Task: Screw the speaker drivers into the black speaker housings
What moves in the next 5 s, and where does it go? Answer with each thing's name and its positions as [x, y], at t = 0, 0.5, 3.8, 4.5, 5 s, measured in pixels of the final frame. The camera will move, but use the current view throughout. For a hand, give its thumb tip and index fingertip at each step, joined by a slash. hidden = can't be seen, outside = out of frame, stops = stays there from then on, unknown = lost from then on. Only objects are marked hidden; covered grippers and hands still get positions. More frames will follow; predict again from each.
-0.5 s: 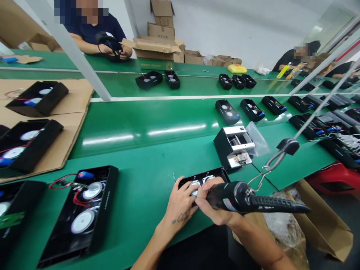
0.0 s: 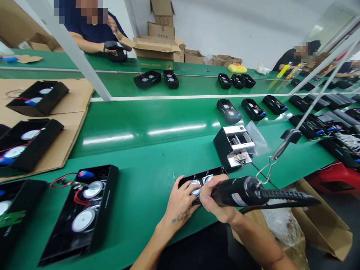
black electric screwdriver: [249, 188] [270, 178] hidden [253, 155] [253, 155]
black speaker housing with two drivers: [201, 187] [203, 188] [201, 189] [211, 190] [192, 158]
left hand: [199, 200]/[201, 197] [200, 203]/[198, 201] [196, 208]/[197, 198] [233, 148]/[233, 136] [181, 148]/[178, 152]

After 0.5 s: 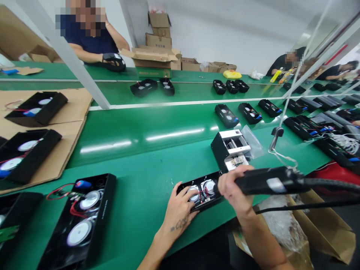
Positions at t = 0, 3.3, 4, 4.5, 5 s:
black electric screwdriver: [262, 182] hidden [248, 158] stops
black speaker housing with two drivers: [201, 194] [198, 196] [207, 196] [189, 164] [210, 114]
left hand: [198, 210]/[196, 207] [194, 215]/[195, 204] [228, 153]/[228, 141] [178, 155]/[176, 158] [204, 122]/[201, 119]

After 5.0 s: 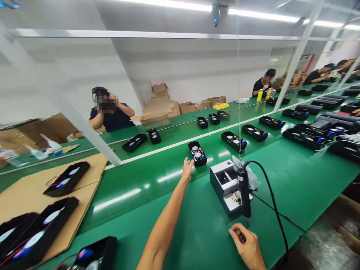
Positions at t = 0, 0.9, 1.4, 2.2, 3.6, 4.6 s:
black speaker housing with two drivers: [197, 154] [198, 161] stops
black speaker housing with two drivers: [94, 256] outside [193, 246] [191, 248] [200, 250] [197, 238]
left hand: [198, 160]/[196, 157] outside/[174, 262] outside [175, 258]/[177, 261] outside/[200, 263] [191, 261]/[188, 258]
right hand: [230, 229]/[231, 235] outside/[179, 262] [223, 254]/[212, 215] [201, 239]/[197, 235] outside [192, 256]/[185, 247]

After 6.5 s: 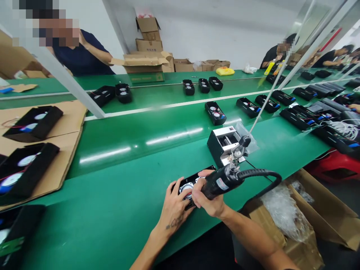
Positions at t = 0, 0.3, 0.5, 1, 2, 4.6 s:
black electric screwdriver: hidden [208, 187] [211, 188] [219, 191] [254, 142] [243, 155]
black speaker housing with two drivers: [193, 187] [192, 188] [194, 187] [195, 187] [197, 191] [189, 116]
left hand: [194, 203]/[194, 201] [192, 201]/[196, 194] [189, 201]/[196, 191] [189, 202]/[192, 199] [218, 160]/[217, 150] [187, 127]/[183, 122]

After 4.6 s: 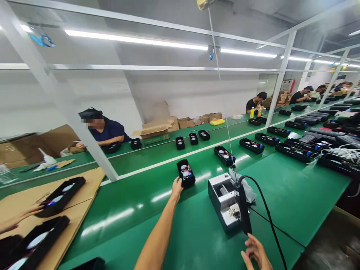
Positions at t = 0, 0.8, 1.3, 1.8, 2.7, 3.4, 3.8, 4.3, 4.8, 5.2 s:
black speaker housing with two drivers: [186, 173] [179, 179] stops
black speaker housing with two drivers: [90, 265] outside outside outside outside outside outside [193, 259] [195, 260] [195, 257]
left hand: [189, 179]/[186, 174] outside outside outside outside outside outside outside outside outside

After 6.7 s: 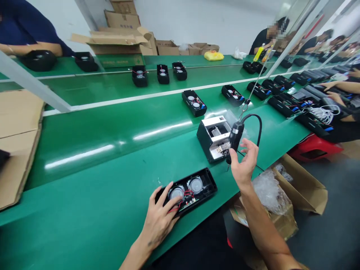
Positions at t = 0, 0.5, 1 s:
black electric screwdriver: [235, 141] [259, 146] [239, 138]
left hand: [182, 210]/[177, 212] [183, 204]/[177, 208] [181, 199]/[180, 203]
right hand: [232, 149]/[240, 139] [240, 144]/[244, 141] [224, 141]/[230, 140]

